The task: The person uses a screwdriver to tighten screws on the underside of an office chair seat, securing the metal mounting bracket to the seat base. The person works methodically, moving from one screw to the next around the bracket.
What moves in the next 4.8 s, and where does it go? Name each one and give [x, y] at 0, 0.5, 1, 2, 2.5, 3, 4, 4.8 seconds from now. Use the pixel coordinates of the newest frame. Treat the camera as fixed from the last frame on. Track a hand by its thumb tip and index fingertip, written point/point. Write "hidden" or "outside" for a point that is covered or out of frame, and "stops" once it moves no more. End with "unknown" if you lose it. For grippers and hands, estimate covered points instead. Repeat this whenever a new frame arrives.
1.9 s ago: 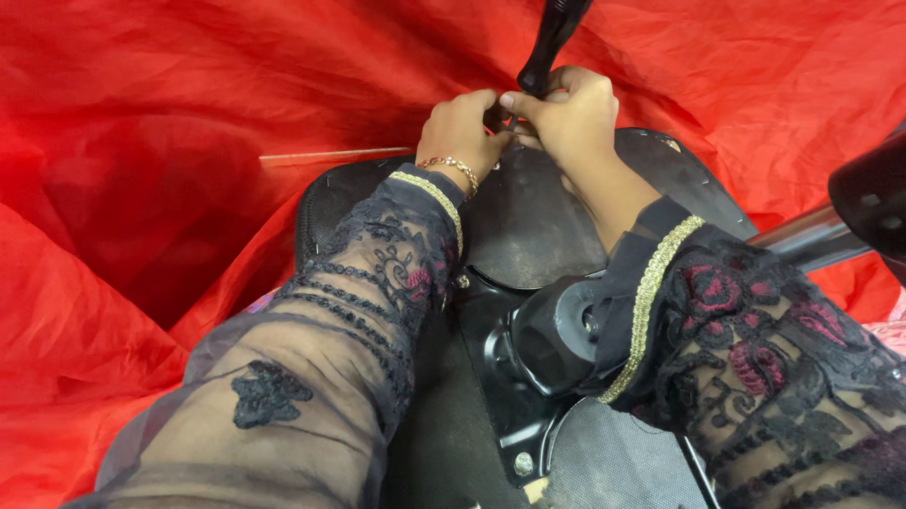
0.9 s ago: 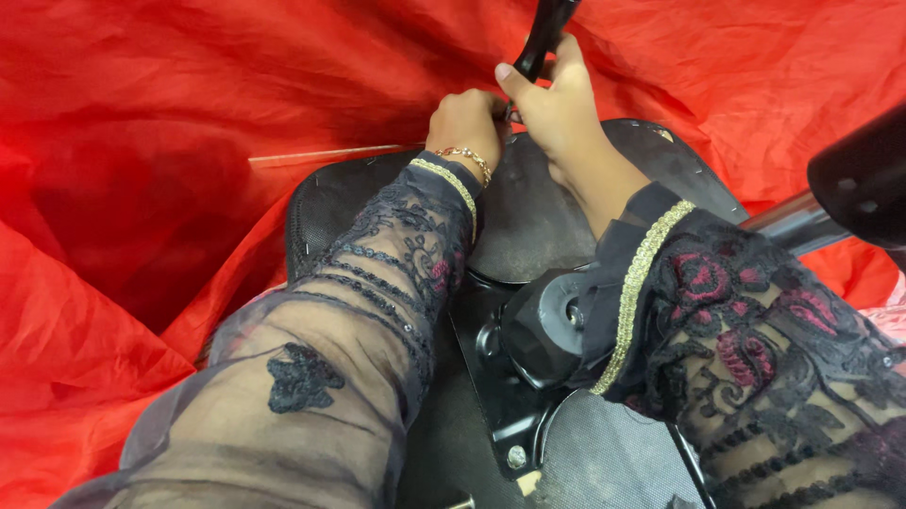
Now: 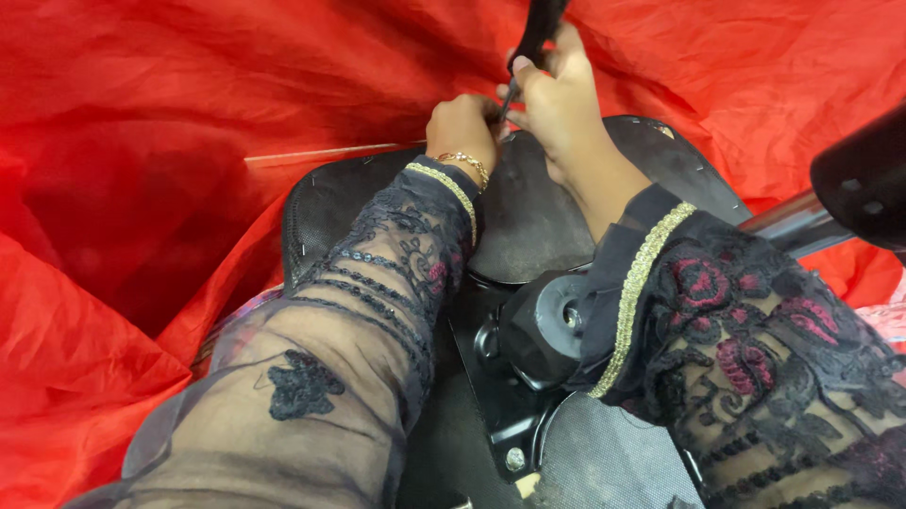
large black-handled screwdriver: [532, 40] [521, 52] [559, 45] [566, 42] [533, 51] [536, 46] [550, 46] [555, 57]
left hand: [501, 121]/[499, 114] [494, 159]/[488, 143] [489, 157]/[477, 152] [495, 158]/[491, 148] [510, 139]/[497, 132] [503, 138]/[502, 131] [513, 145]/[496, 141] [515, 142]/[496, 137]
right hand: [517, 66]/[532, 33] [501, 71]/[535, 33] [527, 60]/[544, 51] [521, 47]/[552, 33] [500, 69]/[524, 57] [513, 57]/[522, 42] [514, 65]/[531, 35] [509, 75]/[553, 43]

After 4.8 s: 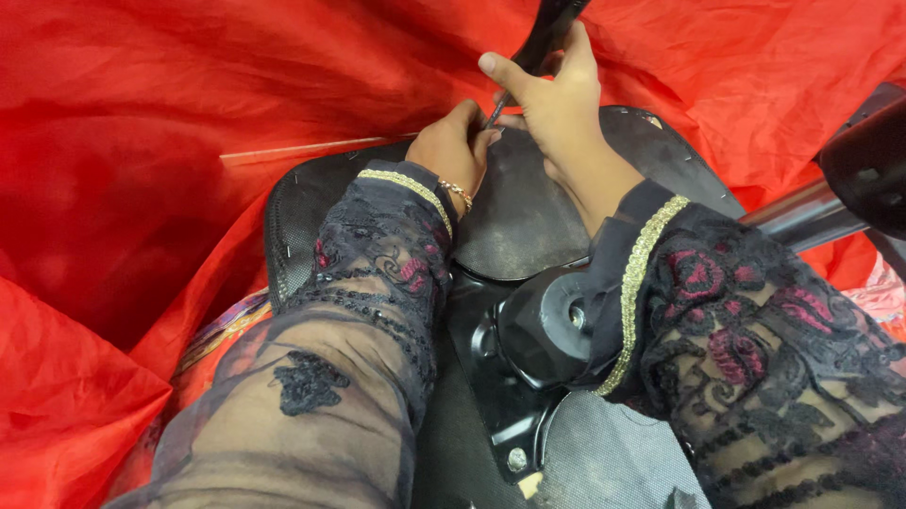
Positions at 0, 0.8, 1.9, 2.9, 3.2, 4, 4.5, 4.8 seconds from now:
large black-handled screwdriver: [537, 45] [558, 40] [561, 88] [828, 380] outside outside outside outside
small black plastic piece: hidden hidden hidden [415, 404] [460, 496] outside outside outside
left hand: [499, 133]/[479, 129] [467, 161]/[466, 147] [461, 218]/[459, 171] [430, 431]/[432, 381] outside/[477, 480] outside/[587, 501] outside outside/[579, 506]
right hand: [491, 65]/[534, 31] [507, 66]/[516, 41] [497, 91]/[505, 105] [689, 347]/[678, 289] [807, 400]/[799, 342] outside outside outside

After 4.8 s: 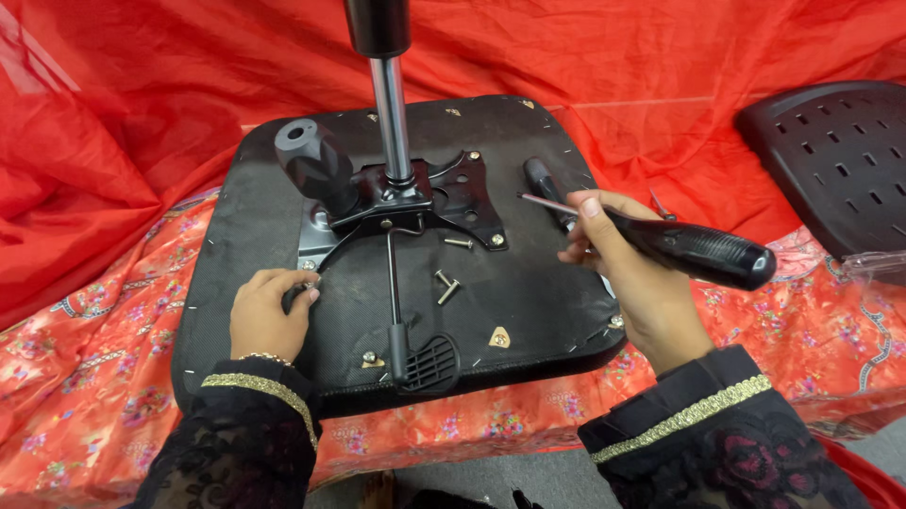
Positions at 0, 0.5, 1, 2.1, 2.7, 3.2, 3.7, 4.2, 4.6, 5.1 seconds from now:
large black-handled screwdriver: [654, 238] [680, 234] [644, 218] [614, 146] [574, 149] [567, 146] [567, 147] [525, 153] [519, 133] [519, 130]
small black plastic piece: [292, 298] hidden hidden hidden hidden hidden [480, 238] stops
silver screw: [309, 286] [336, 278] [365, 270] hidden hidden hidden hidden hidden hidden hidden
left hand: [312, 291]/[311, 276] [349, 287]/[360, 269] [356, 274]/[368, 258] [363, 263]/[368, 245] [414, 175]/[421, 163] [469, 160]/[476, 153] [491, 242]/[492, 236] [501, 247]/[491, 242] [506, 242]/[496, 223] [505, 248]/[494, 232]
right hand: [592, 205]/[573, 201] [628, 202]/[598, 218] [591, 192]/[572, 206] [555, 153]/[563, 165] [521, 159]/[533, 171] [510, 162]/[527, 176] [510, 166]/[526, 179] [478, 186]/[510, 183] [496, 158]/[498, 139] [507, 156]/[503, 128]

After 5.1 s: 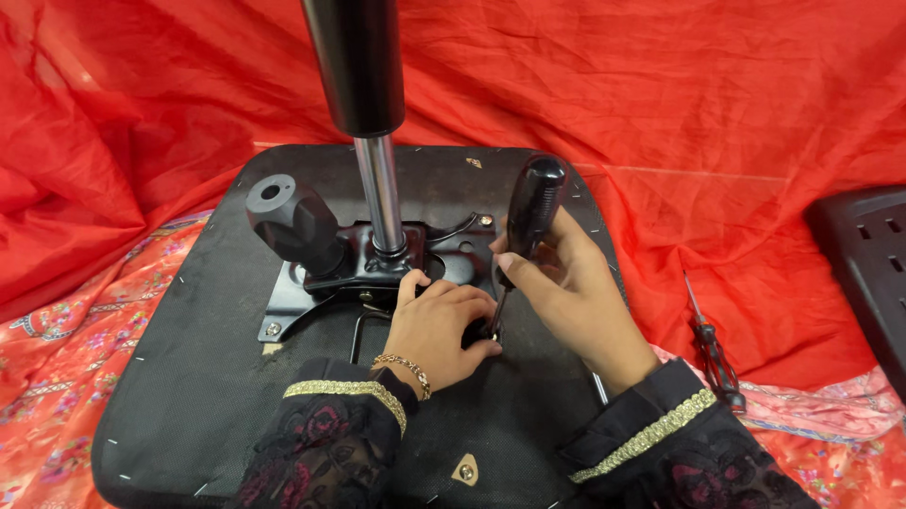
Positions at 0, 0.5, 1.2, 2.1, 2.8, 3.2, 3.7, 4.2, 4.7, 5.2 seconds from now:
large black-handled screwdriver: [525, 230] [523, 228] [537, 238] [518, 232] [540, 243] [530, 227] [495, 239] [501, 230] [494, 229] [500, 238]
right hand: [506, 259]/[507, 224] [500, 262]/[506, 223] [498, 256]/[508, 227] [500, 271]/[498, 238] [499, 258]/[508, 246] [509, 258]/[511, 219] [483, 275]/[480, 241] [493, 265]/[491, 242] [493, 264]/[488, 248] [466, 281]/[504, 238]

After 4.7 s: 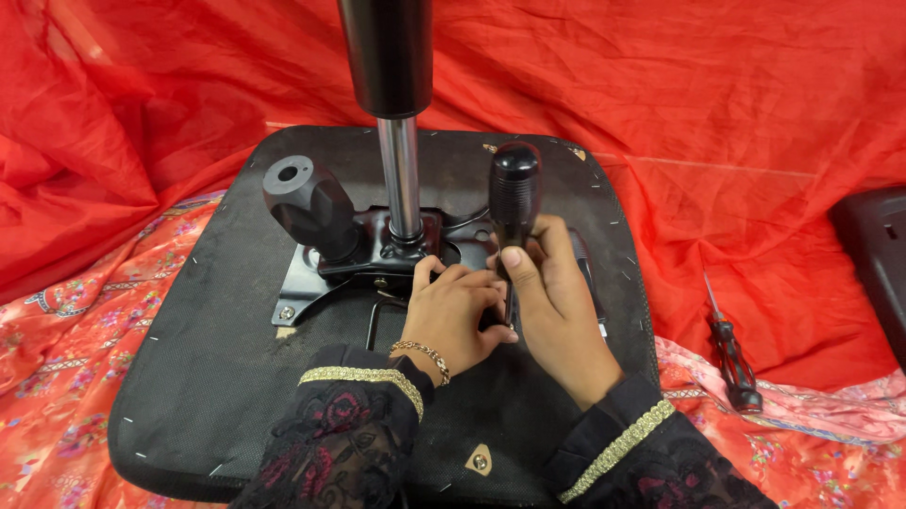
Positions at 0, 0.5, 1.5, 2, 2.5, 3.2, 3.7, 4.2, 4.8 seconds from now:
large black-handled screwdriver: [512, 216] [520, 225] [541, 205] [519, 205] [538, 204] [517, 220] [556, 220] [579, 223] [552, 204]
small black plastic piece: [490, 318] [492, 322] [494, 321] [495, 321] [493, 323] [496, 324] [494, 320] [494, 343] [427, 302]
silver screw: [508, 325] [509, 325] [510, 325] [513, 326] [514, 327] [516, 328] [515, 322] [513, 339] [511, 360]
left hand: [513, 336]/[496, 322] [503, 332]/[496, 318] [523, 339]/[504, 313] [517, 339]/[495, 319] [524, 341]/[493, 325] [523, 347]/[502, 325] [516, 333]/[503, 315] [520, 373]/[508, 359] [455, 299]/[445, 289]
right hand: [511, 252]/[506, 235] [483, 270]/[523, 225] [528, 238]/[516, 220] [511, 249]/[502, 216] [525, 249]/[521, 212] [510, 266]/[513, 224] [540, 252]/[534, 229] [560, 247]/[556, 223] [539, 222]/[522, 223]

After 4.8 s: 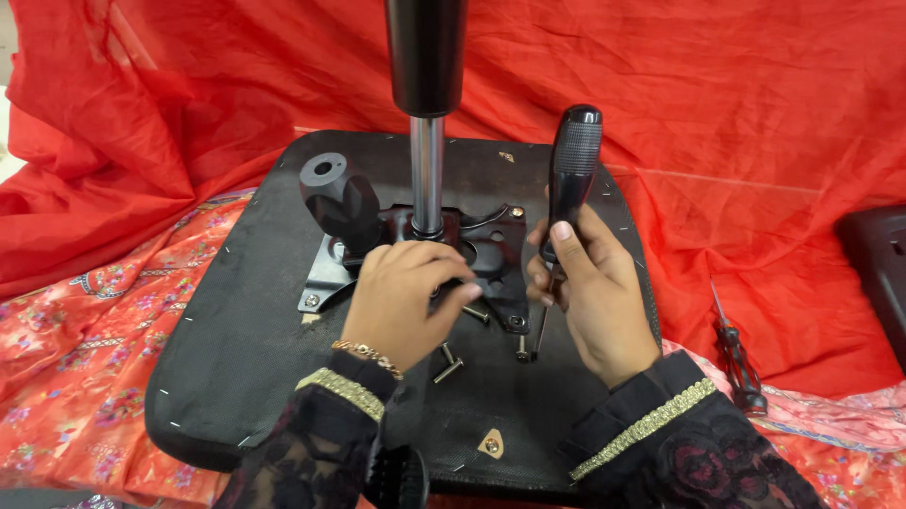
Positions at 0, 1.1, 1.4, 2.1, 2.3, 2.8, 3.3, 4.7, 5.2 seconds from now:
large black-handled screwdriver: [566, 205] [374, 214] [358, 232] [335, 234] [330, 237] [321, 224] [295, 213] [344, 222] [328, 215]
small black plastic piece: [446, 293] [278, 312] [280, 309] [277, 309] [278, 311] [281, 309] stops
left hand: [473, 291]/[463, 282] [299, 316]/[302, 299] [304, 314]/[304, 303] [298, 312]/[302, 305] [300, 313]/[302, 300] [300, 312]/[304, 303] [306, 313]/[307, 298] [303, 314]/[298, 300] [306, 314]/[300, 301]
right hand: [554, 221]/[537, 223] [342, 233]/[355, 212] [327, 253]/[341, 230] [306, 259]/[316, 238] [303, 260]/[312, 237] [294, 252]/[304, 223] [273, 249]/[284, 214] [304, 241]/[327, 223] [299, 245]/[310, 223]

